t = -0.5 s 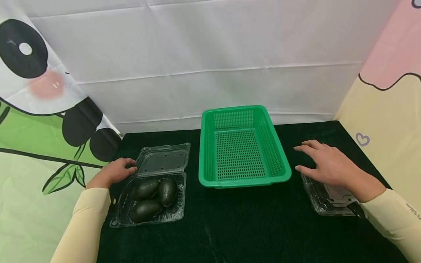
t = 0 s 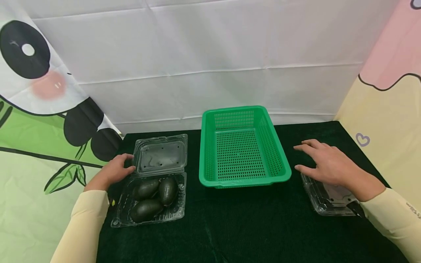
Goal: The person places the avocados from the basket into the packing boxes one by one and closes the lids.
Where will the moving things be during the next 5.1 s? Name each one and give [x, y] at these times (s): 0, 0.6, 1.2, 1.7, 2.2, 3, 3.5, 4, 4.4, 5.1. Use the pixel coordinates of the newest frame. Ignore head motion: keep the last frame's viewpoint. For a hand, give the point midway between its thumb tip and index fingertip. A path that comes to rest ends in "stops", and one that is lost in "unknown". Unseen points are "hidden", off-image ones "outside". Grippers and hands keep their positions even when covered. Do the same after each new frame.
clear plastic clamshell box of avocados: [153, 185] [153, 182] [150, 183] [149, 192] [148, 196] stops
left hand: [130, 162] [126, 159] [116, 165] [100, 173] [104, 184] [109, 191] [107, 198] [109, 204] [111, 206] [112, 208]
right hand: [289, 157] [287, 155] [279, 153] [262, 154] [246, 157] [221, 168] [209, 173] [191, 190] [181, 202] [170, 215]

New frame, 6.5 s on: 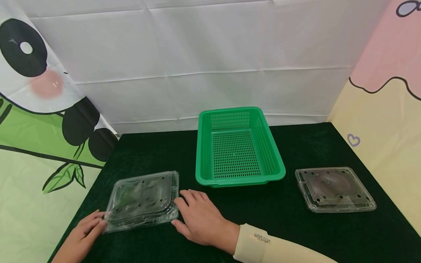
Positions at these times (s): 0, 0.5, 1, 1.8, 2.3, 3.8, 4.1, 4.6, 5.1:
clear plastic clamshell box of avocados: [143, 201] [140, 203] [137, 207] stops
left hand: [106, 218] [102, 229] stops
right hand: [168, 211] [170, 204] [168, 210] [168, 217] [167, 221] [169, 219] [168, 215] [169, 214] [168, 218]

